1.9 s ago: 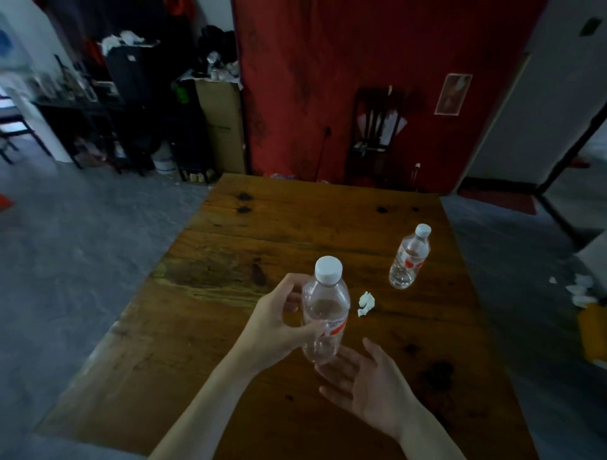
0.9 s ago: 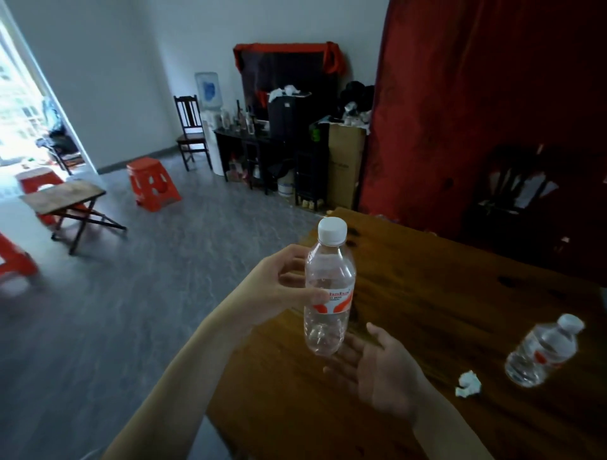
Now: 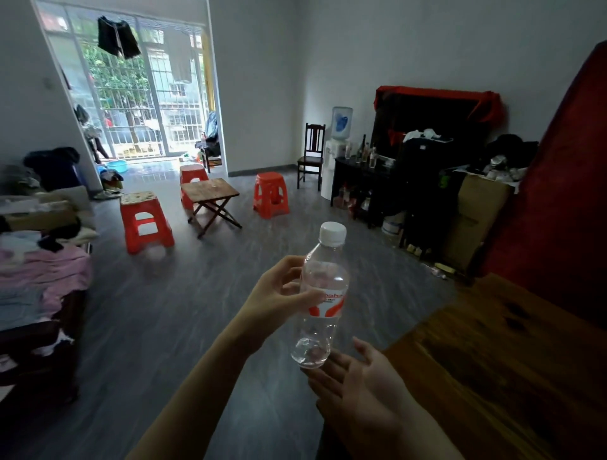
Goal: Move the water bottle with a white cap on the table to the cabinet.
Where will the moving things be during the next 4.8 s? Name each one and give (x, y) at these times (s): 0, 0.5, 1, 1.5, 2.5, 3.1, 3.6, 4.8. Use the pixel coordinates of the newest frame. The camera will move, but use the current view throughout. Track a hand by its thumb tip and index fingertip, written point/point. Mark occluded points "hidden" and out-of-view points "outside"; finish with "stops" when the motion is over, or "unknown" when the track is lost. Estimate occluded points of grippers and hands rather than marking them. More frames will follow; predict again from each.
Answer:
clear water bottle with white cap and red label: (322, 297) (263, 243) (247, 200) (236, 170) (294, 138) (299, 127) (315, 124) (335, 120)
left hand: (325, 295)/(318, 267) (271, 245)/(265, 231) (250, 204)/(247, 195) (241, 176)/(241, 167) (295, 142)/(298, 139) (301, 131)/(302, 127) (316, 126)/(318, 126) (336, 123)/(337, 122)
right hand: (350, 340)/(314, 355) (295, 287)/(271, 303) (274, 237)/(254, 251) (262, 207)/(246, 214) (307, 169)/(297, 174) (310, 150)/(302, 154) (324, 146)/(318, 150) (339, 132)/(334, 137)

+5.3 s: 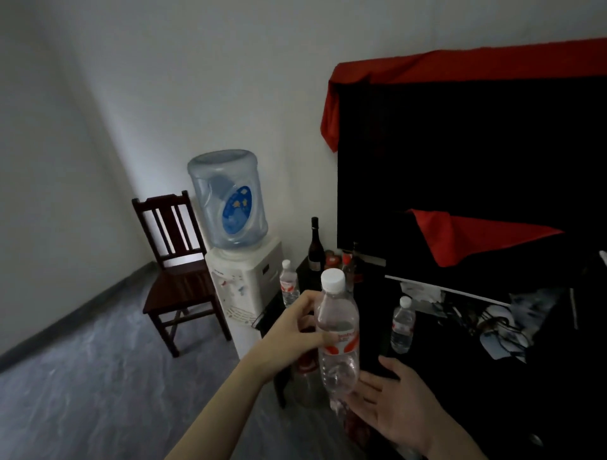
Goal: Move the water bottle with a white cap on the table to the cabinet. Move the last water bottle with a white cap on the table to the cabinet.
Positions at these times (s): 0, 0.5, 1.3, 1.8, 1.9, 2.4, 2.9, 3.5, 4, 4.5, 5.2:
clear water bottle with white cap and red label: (338, 335) (350, 282) (381, 325) (398, 343) (399, 343) (400, 336) hidden hidden hidden hidden hidden
left hand: (338, 335)/(332, 302) (351, 288)/(348, 272) (384, 338)/(384, 320) (399, 358)/(399, 339) (401, 359)/(402, 339) (383, 311)/(394, 293) (472, 282)/(480, 265) outside unknown
right hand: (370, 360)/(343, 381) (371, 316)/(351, 332) (411, 360)/(389, 368) (421, 373)/(401, 380) (421, 371)/(402, 378) (448, 308)/(436, 316) (475, 274)/(476, 278) outside unknown

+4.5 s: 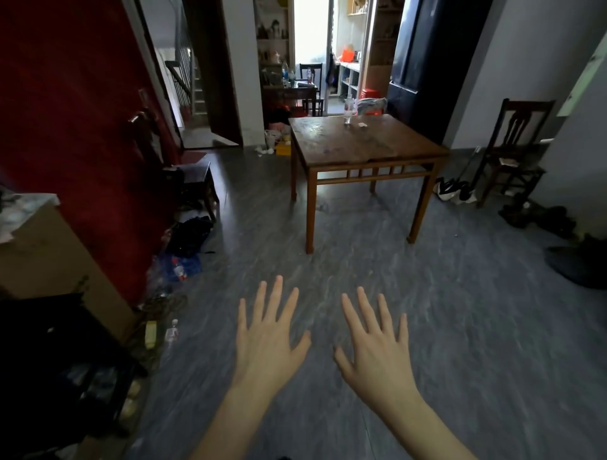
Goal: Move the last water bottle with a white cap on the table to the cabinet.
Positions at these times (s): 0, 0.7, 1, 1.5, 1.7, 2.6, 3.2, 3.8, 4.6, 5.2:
left hand: (307, 337)/(291, 304) (321, 192)/(310, 170) (354, 170)/(345, 151) (371, 146)/(363, 132) (369, 140)/(361, 128) (448, 124)/(448, 114) (502, 123)/(503, 114) (507, 108)/(506, 101) (461, 95)/(453, 89) (421, 91)/(413, 87)
right hand: (332, 362)/(347, 308) (352, 196)/(367, 174) (383, 169)/(399, 152) (399, 142)/(412, 130) (394, 134)/(405, 122) (465, 122)/(480, 117) (517, 123)/(531, 118) (521, 104)/(532, 100) (469, 92)/(467, 88) (428, 88)/(423, 84)

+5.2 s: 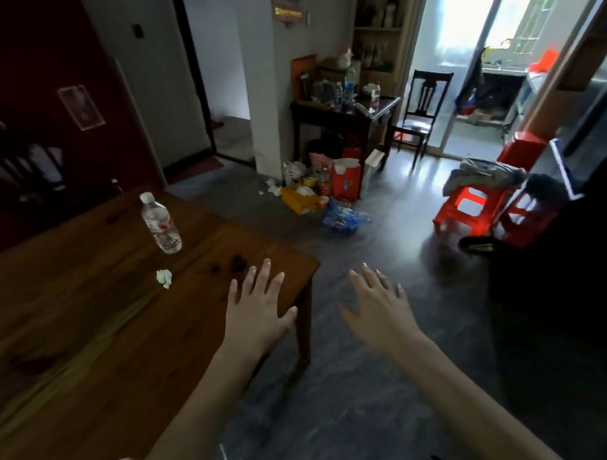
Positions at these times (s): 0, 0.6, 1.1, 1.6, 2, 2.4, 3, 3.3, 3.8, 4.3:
clear water bottle with white cap and red label: (161, 225) (161, 225) (161, 225) (161, 225) (161, 225) (161, 221) (167, 190) (173, 199) (131, 250) outside
left hand: (296, 301)/(281, 265) (249, 244)/(223, 227) (206, 252)/(173, 245) (176, 231)/(150, 230) (179, 230)/(136, 232) (168, 219)/(148, 215) (174, 192)/(149, 180) (183, 201)/(154, 188) (144, 241)/(94, 244) outside
right hand: (339, 303)/(350, 266) (277, 221)/(273, 201) (225, 219)/(212, 203) (195, 210)/(186, 196) (191, 215)/(181, 203) (192, 214)/(183, 204) (191, 201)/(187, 220) (187, 211)/(185, 234) (146, 261)/(157, 293) outside

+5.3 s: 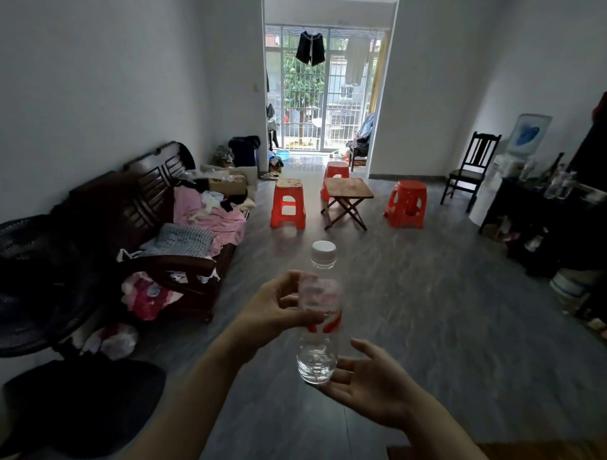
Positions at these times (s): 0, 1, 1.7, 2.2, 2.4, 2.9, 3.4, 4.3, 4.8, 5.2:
clear water bottle with white cap and red label: (320, 314) (352, 167) (413, 150) (427, 139) (440, 142) (480, 137) (480, 132) (503, 127) (513, 134) (524, 137)
left hand: (323, 319)/(317, 283) (352, 165)/(357, 153) (412, 150)/(417, 142) (426, 139)/(432, 132) (439, 141)/(445, 135) (479, 137)/(484, 131) (480, 131)/(483, 127) (504, 127)/(507, 124) (512, 134)/(516, 130) (523, 138)/(528, 135)
right hand: (341, 345)/(312, 366) (363, 195)/(345, 205) (419, 170)/(403, 179) (435, 158)/(421, 167) (449, 158)/(433, 166) (486, 153)/(471, 160) (484, 146)/(472, 155) (507, 140)/(496, 145) (516, 145)/(506, 149) (525, 150)/(515, 153)

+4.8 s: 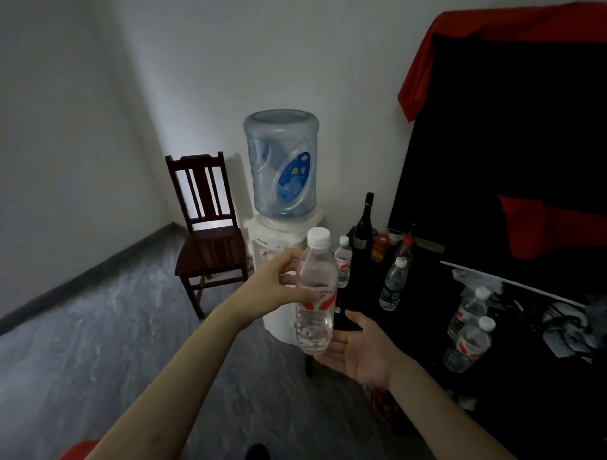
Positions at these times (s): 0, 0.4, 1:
clear water bottle with white cap and red label: (316, 293) (320, 232) (331, 260)
left hand: (313, 298)/(313, 264) (322, 239)/(327, 217) (330, 265)/(336, 249)
right hand: (341, 312)/(313, 339) (335, 257)/(314, 272) (348, 285)/(333, 292)

